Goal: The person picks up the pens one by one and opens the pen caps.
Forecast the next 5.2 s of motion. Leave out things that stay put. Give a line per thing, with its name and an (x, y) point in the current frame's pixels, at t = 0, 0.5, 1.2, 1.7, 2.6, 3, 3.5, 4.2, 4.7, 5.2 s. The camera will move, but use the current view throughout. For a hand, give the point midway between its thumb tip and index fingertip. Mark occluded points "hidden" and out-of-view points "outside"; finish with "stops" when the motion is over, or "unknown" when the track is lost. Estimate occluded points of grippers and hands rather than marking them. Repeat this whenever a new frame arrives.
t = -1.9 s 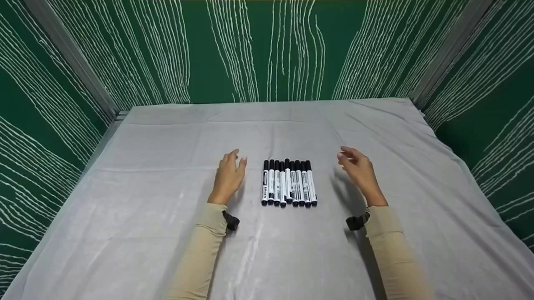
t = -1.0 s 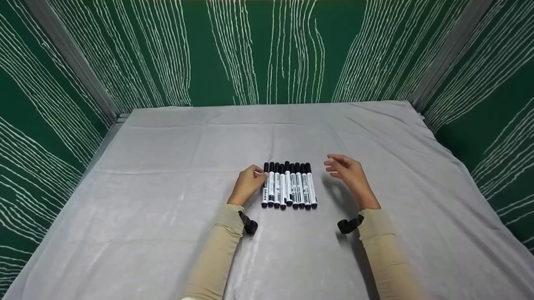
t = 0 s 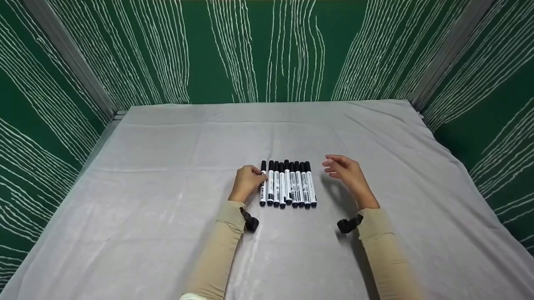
white marker pen: (263, 186) (262, 185) (259, 183) (254, 175) (259, 161) (264, 161) (269, 163) stops
black marker cap: (264, 166) (263, 165) (263, 162) (263, 154) (275, 152) (283, 156) (289, 160) (293, 162) stops
left hand: (274, 175) (273, 176) (272, 173) (271, 163) (277, 157) (283, 159) (289, 161) (293, 163) stops
right hand: (337, 157) (337, 159) (339, 159) (337, 160) (325, 156) (316, 156) (303, 157) (298, 161) stops

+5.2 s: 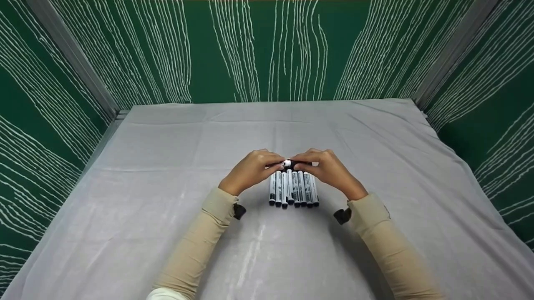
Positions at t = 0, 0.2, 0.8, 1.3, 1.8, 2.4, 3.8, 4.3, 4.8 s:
white marker pen: (275, 165) (276, 164) (274, 164) (268, 160) (244, 153) (207, 151) (159, 166) (159, 170) (160, 173)
black marker cap: (298, 163) (299, 162) (301, 161) (303, 160) (304, 160) (305, 159) (309, 162) stops
left hand: (296, 163) (296, 162) (293, 163) (286, 159) (262, 151) (224, 148) (173, 166) (172, 170) (173, 171)
right hand: (303, 163) (304, 163) (307, 161) (308, 160) (309, 159) (310, 159) (314, 163) stops

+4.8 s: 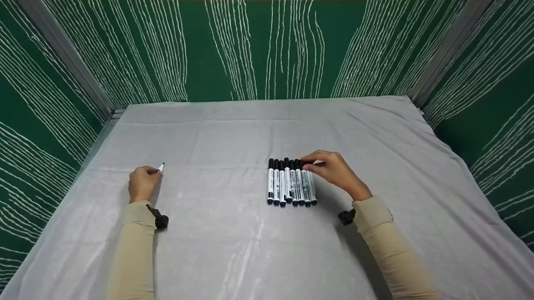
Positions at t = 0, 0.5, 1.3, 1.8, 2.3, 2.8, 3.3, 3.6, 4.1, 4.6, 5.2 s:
white marker pen: (157, 172) (157, 173) (155, 179) (153, 184) stops
black marker cap: (308, 163) (309, 162) (318, 155) (348, 148) (371, 151) (385, 159) (387, 167) (385, 168) (387, 170) (386, 170) hidden
left hand: (170, 171) (169, 171) (174, 162) (196, 161) (214, 167) (225, 173) (232, 175) (233, 177) (237, 175) (253, 170) (273, 170)
right hand: (313, 164) (314, 163) (326, 155) (359, 147) (381, 150) (395, 158) (396, 166) (395, 167) (399, 163) (401, 159) (393, 159)

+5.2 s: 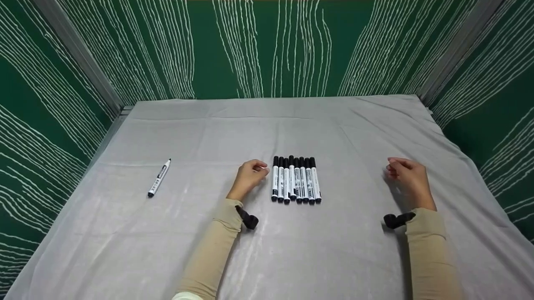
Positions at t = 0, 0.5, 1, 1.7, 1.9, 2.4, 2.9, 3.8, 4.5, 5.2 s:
white marker pen: (275, 181) (275, 181) (275, 181) (274, 180) (273, 179) (271, 178) (268, 174) (268, 160) (272, 167) (275, 171)
black marker cap: (276, 161) (276, 161) (275, 161) (274, 160) (274, 159) (274, 158) (273, 152) (286, 147) (297, 163) (299, 169)
left hand: (277, 167) (286, 171) (285, 173) (284, 174) (283, 173) (282, 172) (280, 167) (283, 156) (290, 165) (293, 170)
right hand: (399, 158) (393, 160) (390, 161) (388, 163) (388, 163) (388, 164) (385, 163) (361, 156) (332, 155) (312, 164)

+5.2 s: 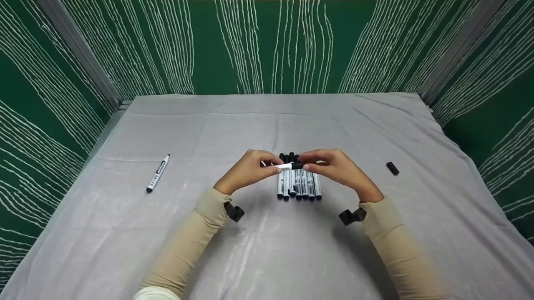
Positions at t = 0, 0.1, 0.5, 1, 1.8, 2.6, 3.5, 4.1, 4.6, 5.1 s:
white marker pen: (275, 167) (275, 168) (275, 169) (275, 171) (276, 172) (276, 173) (260, 160) (226, 151) (197, 149) (182, 158)
black marker cap: (300, 166) (300, 167) (300, 169) (300, 171) (300, 173) (300, 175) (313, 166) (320, 167) (326, 165) (333, 164)
left hand: (293, 167) (293, 167) (294, 169) (295, 171) (296, 172) (297, 173) (276, 160) (242, 148) (211, 147) (196, 153)
right hand: (312, 161) (310, 163) (308, 167) (306, 172) (306, 173) (308, 175) (320, 166) (327, 167) (335, 165) (341, 165)

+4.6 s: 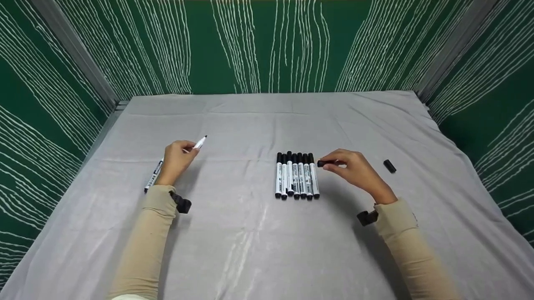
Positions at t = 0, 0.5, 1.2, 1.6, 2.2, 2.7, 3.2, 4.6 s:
white marker pen: (194, 148) (180, 158) (172, 162) (172, 163) (168, 165) (167, 164) (168, 164) hidden
black marker cap: (324, 163) (330, 162) (336, 159) (346, 157) (357, 156) (367, 155) (382, 155) (397, 166)
left hand: (209, 146) (193, 153) (184, 160) (183, 161) (179, 163) (176, 163) (176, 166) (199, 156)
right hand: (332, 163) (338, 163) (345, 159) (356, 156) (368, 155) (378, 154) (393, 154) (409, 164)

